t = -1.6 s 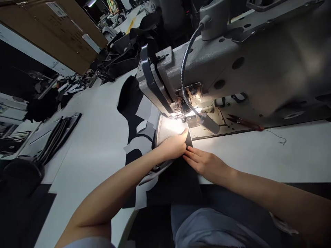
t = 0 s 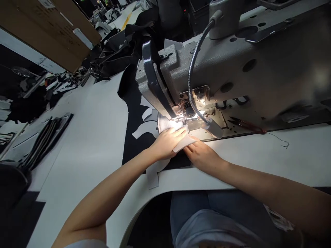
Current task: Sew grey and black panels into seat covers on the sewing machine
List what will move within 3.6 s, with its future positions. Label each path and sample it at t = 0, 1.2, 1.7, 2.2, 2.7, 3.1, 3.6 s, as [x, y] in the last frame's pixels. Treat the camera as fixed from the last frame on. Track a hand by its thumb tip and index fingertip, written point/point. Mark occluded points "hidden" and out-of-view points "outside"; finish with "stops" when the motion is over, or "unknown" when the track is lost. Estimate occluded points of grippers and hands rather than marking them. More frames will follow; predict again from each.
black and grey seat cover: [150, 127] [146, 113] [144, 111] [145, 108] [142, 98] stops
left hand: [178, 145]/[187, 133] [179, 139]/[185, 130] [181, 137]/[185, 136] [181, 139]/[185, 135] [179, 125]/[183, 124] stops
right hand: [188, 150]/[181, 144] [187, 151]/[182, 145] [191, 148]/[186, 148] [193, 141]/[188, 137] [194, 141]/[188, 138] [194, 137]/[191, 137] [200, 115]/[201, 122]

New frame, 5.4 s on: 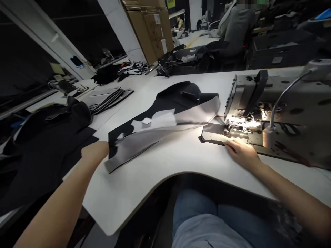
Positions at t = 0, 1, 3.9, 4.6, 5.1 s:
black and grey seat cover: hidden [168, 141] [174, 138] stops
white fabric strip: hidden hidden [250, 200] [243, 167] [242, 184]

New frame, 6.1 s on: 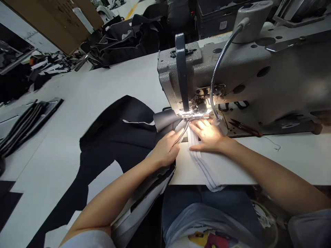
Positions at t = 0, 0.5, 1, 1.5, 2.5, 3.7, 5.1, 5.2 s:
black and grey seat cover: [122, 160] [123, 161] [122, 162] [123, 159] [129, 152] hidden [85, 159] [96, 140]
white fabric strip: [201, 163] [202, 164] [203, 164] [202, 163] [199, 161] [201, 161] [195, 150] [195, 150]
left hand: [175, 142]/[183, 130] [189, 152]/[190, 136] [188, 152]/[189, 136] [189, 149]/[189, 133] [179, 153]/[187, 138] unknown
right hand: [189, 148]/[188, 125] [194, 141]/[192, 125] [194, 131]/[188, 125] [192, 131]/[189, 128] [194, 135]/[187, 129] [193, 132]/[188, 128] [180, 157]/[172, 166] [167, 139]/[160, 144]

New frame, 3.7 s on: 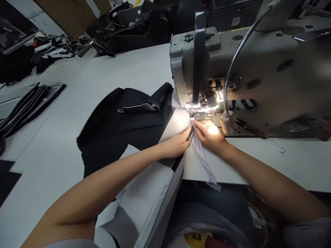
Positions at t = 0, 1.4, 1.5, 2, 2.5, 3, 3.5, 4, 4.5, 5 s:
black and grey seat cover: hidden [85, 144] [97, 126] [125, 141] [124, 147] [120, 141] [125, 148] [130, 147] [135, 142] [137, 145]
white fabric strip: [202, 158] [198, 146] [198, 146] [198, 146] [204, 160] [205, 159] [206, 161] [204, 162] stops
right hand: [196, 128]/[192, 124] [182, 152]/[172, 160] [169, 132]/[161, 138] [176, 143]/[171, 147] [202, 148]/[193, 145] [200, 127]/[196, 127] [198, 127]/[196, 126] [195, 129]/[190, 126] [195, 127]/[190, 124] [196, 127]/[193, 124]

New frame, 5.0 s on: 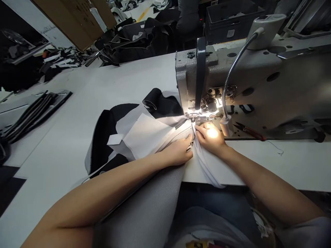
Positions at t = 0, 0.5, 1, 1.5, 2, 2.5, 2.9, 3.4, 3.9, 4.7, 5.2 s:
black and grey seat cover: [142, 148] [143, 146] [144, 148] [147, 143] [146, 150] [147, 147] [147, 147] [147, 146] [142, 146] [126, 161] [122, 164]
white fabric strip: [204, 163] [206, 164] [207, 164] [208, 168] [205, 163] [205, 165] [206, 165] [206, 164] [207, 164] [198, 175] [193, 175]
left hand: [189, 152]/[192, 135] [191, 145]/[193, 130] [184, 149]/[187, 141] [184, 137]/[185, 140] [190, 141]/[187, 144] [191, 136]/[191, 138] [192, 137]/[193, 135] [190, 133]/[192, 132] [190, 135]/[192, 132] [177, 148]/[182, 141] [169, 163]/[174, 153]
right hand: [198, 131]/[194, 128] [195, 135]/[194, 123] [193, 149]/[197, 130] [193, 156]/[197, 149] [199, 132]/[196, 129] [195, 136]/[194, 125] [196, 135]/[193, 128] [195, 136]/[192, 126] [196, 135]/[193, 127] [192, 148]/[187, 142] [190, 154]/[187, 154]

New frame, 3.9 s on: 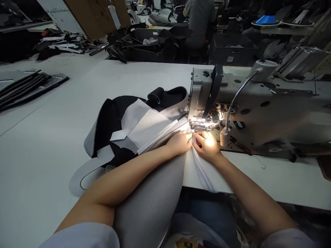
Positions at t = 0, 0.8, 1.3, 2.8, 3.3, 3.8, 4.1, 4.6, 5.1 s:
black and grey seat cover: [142, 145] [123, 157] [119, 159] [116, 161] stops
white fabric strip: [202, 170] [193, 180] [189, 178] [186, 180] stops
left hand: [188, 140]/[190, 139] [175, 151]/[181, 145] [166, 165]/[172, 155] [204, 85]/[201, 96] [191, 152]/[179, 158] [185, 192]/[185, 191] [188, 167]/[195, 162] [201, 111]/[194, 129] [195, 118]/[190, 137]
right hand: [194, 141]/[192, 134] [189, 153]/[185, 147] [188, 159]/[184, 158] [200, 134]/[222, 112] [203, 137]/[220, 111] unknown

